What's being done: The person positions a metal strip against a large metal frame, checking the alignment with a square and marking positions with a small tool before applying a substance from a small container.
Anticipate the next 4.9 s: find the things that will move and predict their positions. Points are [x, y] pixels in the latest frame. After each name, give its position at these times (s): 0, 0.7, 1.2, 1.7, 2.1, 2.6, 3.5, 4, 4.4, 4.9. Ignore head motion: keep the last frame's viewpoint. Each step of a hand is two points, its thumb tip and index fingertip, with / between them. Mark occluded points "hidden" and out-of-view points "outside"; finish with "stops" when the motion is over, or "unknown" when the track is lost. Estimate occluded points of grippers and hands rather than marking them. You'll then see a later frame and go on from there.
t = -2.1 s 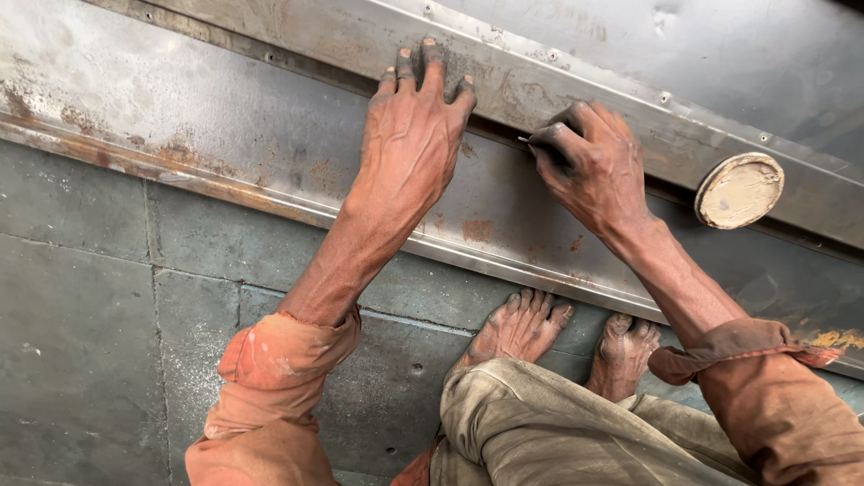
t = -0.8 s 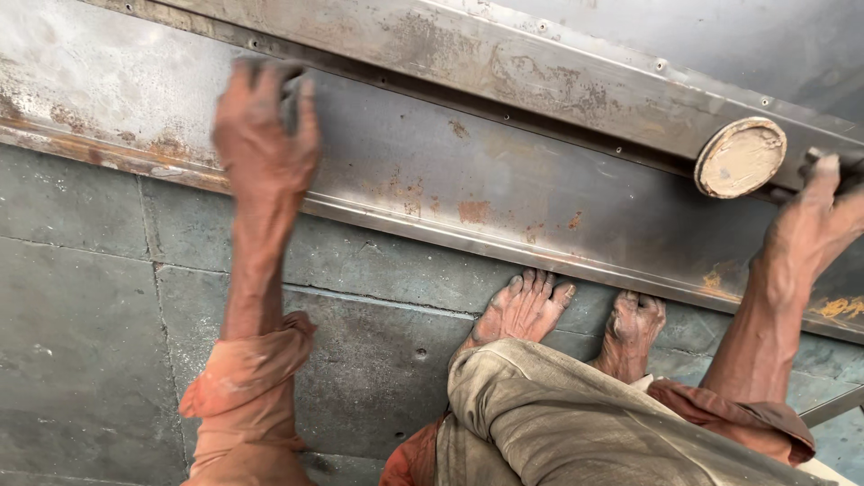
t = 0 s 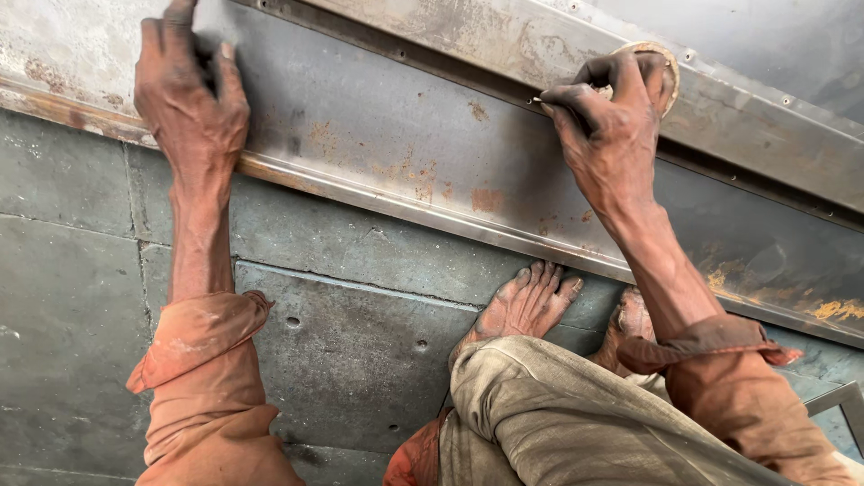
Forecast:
small round tin of beige paste: [643, 78] [643, 78] [643, 78] [643, 78] [643, 78] [643, 78] [643, 78] [539, 47] [509, 50] [509, 50]
thin small applicator stick: [537, 100] hidden hidden outside outside hidden hidden hidden [508, 58] [511, 44]
left hand: [209, 50]/[201, 19] [228, 54]/[235, 9] [229, 51]/[232, 9] [235, 56]/[229, 9] [239, 59]/[235, 10] [242, 61]/[238, 10] [241, 61]/[240, 10] [234, 48]/[235, 9] [231, 58]/[236, 12] [236, 58]/[238, 14]
right hand: [553, 108]/[557, 103] [544, 119]/[558, 114] [651, 120]/[665, 111] outside outside outside outside [603, 58]/[607, 61] [519, 58]/[525, 47] [519, 42]/[528, 32]

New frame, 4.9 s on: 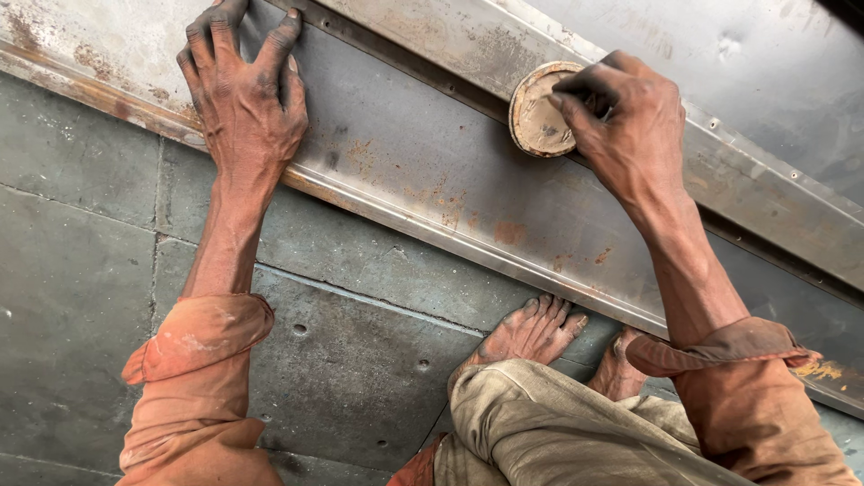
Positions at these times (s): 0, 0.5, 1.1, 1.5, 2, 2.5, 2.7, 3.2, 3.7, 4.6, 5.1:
thin small applicator stick: [551, 97] [457, 91] hidden hidden hidden hidden outside hidden hidden [503, 55] [339, 24]
left hand: [283, 74]/[294, 34] [285, 70]/[291, 23] [288, 72]/[291, 29] [288, 73]/[291, 31] [241, 72]/[216, 36] [10, 108]/[13, 130] [31, 104]/outside [78, 103]/[4, 59] [83, 111]/[13, 67] [80, 128]/[32, 86] [96, 121]/[32, 83]
right hand: [559, 97]/[568, 89] [476, 96]/[479, 87] [473, 96]/[476, 89] [474, 94]/[482, 91] [580, 111]/[595, 101] outside outside outside outside [521, 62]/[530, 51] [361, 28]/[356, 14]

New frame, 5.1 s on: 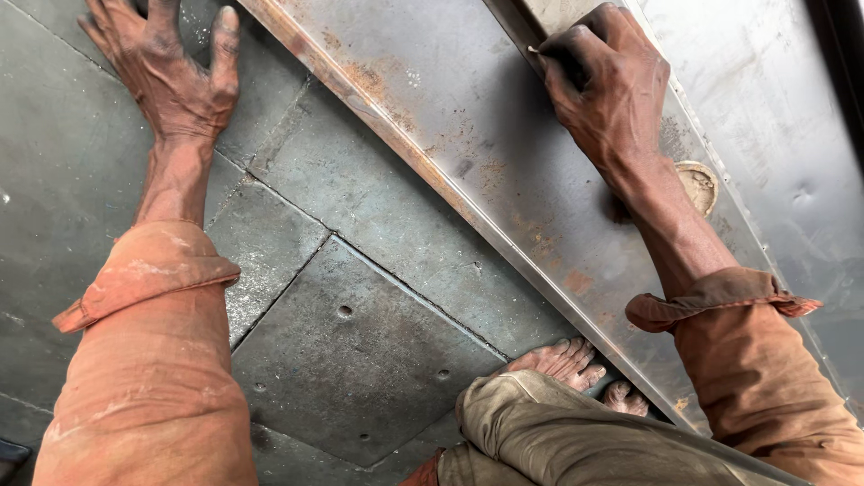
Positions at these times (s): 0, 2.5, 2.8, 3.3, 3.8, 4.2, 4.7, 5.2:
thin small applicator stick: [533, 50] hidden outside hidden hidden hidden [729, 223] [694, 150]
left hand: [230, 32]/outside [228, 16]/outside [234, 18]/outside [207, 6]/outside [210, 7]/outside [212, 5]/outside [206, 8]/outside [204, 24]/outside

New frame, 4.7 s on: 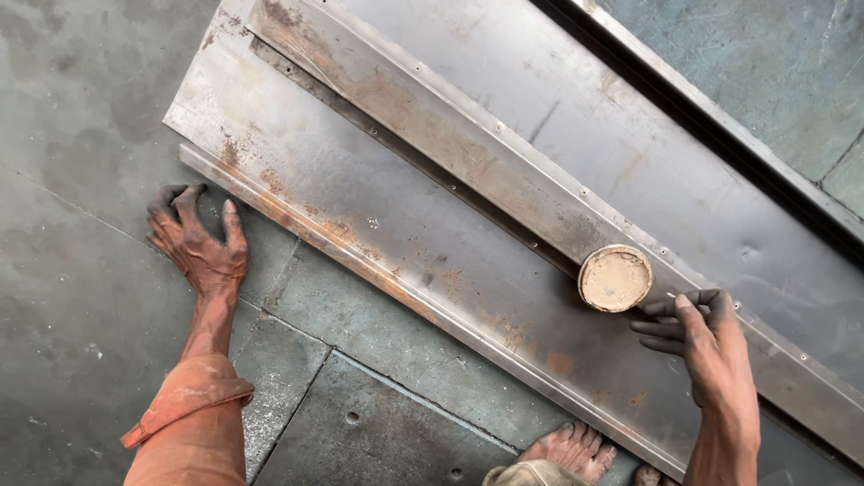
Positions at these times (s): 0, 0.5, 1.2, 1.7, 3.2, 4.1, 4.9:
small round tin of beige paste: [616, 278] [616, 278] [498, 132] [480, 161] stops
thin small applicator stick: [671, 296] [609, 241] [520, 163] hidden hidden hidden hidden
left hand: [232, 211]/[205, 195] [230, 222]/[208, 206] [231, 220]/[206, 201] [230, 221]/[207, 202] [247, 217]/[221, 182] stops
right hand: [683, 290]/[680, 293] [609, 169]/[613, 168] [532, 165]/[538, 161] [499, 179]/[507, 169] outside/[368, 2] [324, 69]/[326, 66] [324, 64]/[333, 58]

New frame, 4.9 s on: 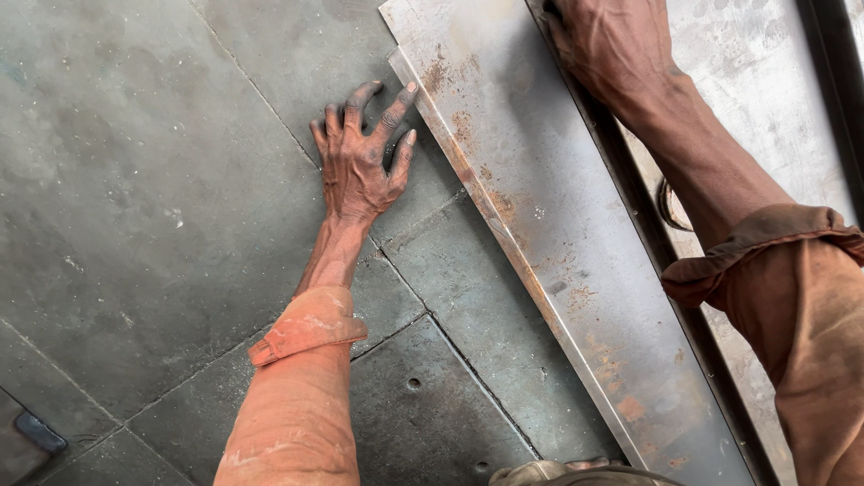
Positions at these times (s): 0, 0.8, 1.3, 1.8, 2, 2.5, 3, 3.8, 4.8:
thin small applicator stick: hidden hidden [698, 193] [671, 150] [661, 133] [635, 93] [628, 109] [718, 137] [738, 110]
left hand: [411, 136]/[413, 91] [411, 135]/[414, 89] [398, 122]/[388, 96] [397, 123]/[382, 94] [399, 124]/[385, 94] [399, 128]/[387, 99] [398, 126]/[385, 99] [390, 123]/[378, 95] [389, 123]/[381, 94]

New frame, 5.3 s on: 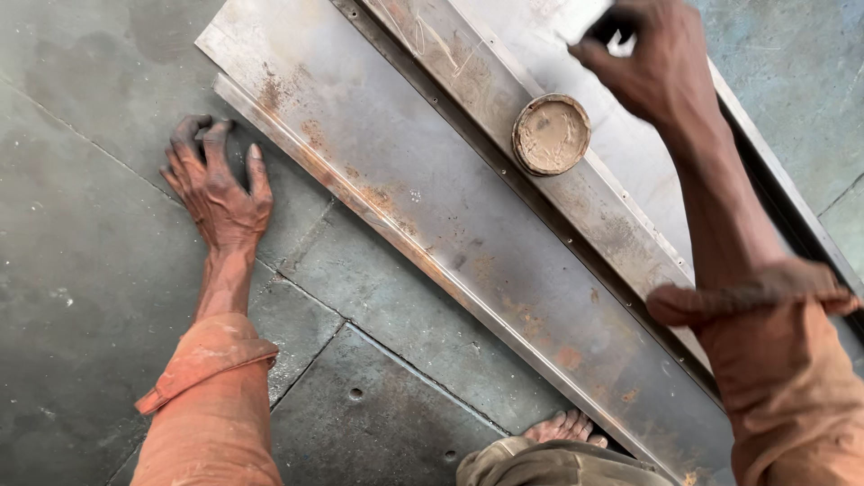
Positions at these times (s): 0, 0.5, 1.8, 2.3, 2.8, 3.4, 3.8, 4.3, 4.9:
thin small applicator stick: [562, 39] [528, 15] hidden outside [562, 132] [421, 117] [412, 163] [484, 151] hidden
right hand: [567, 57]/[584, 53] [538, 15]/[558, 12] unknown

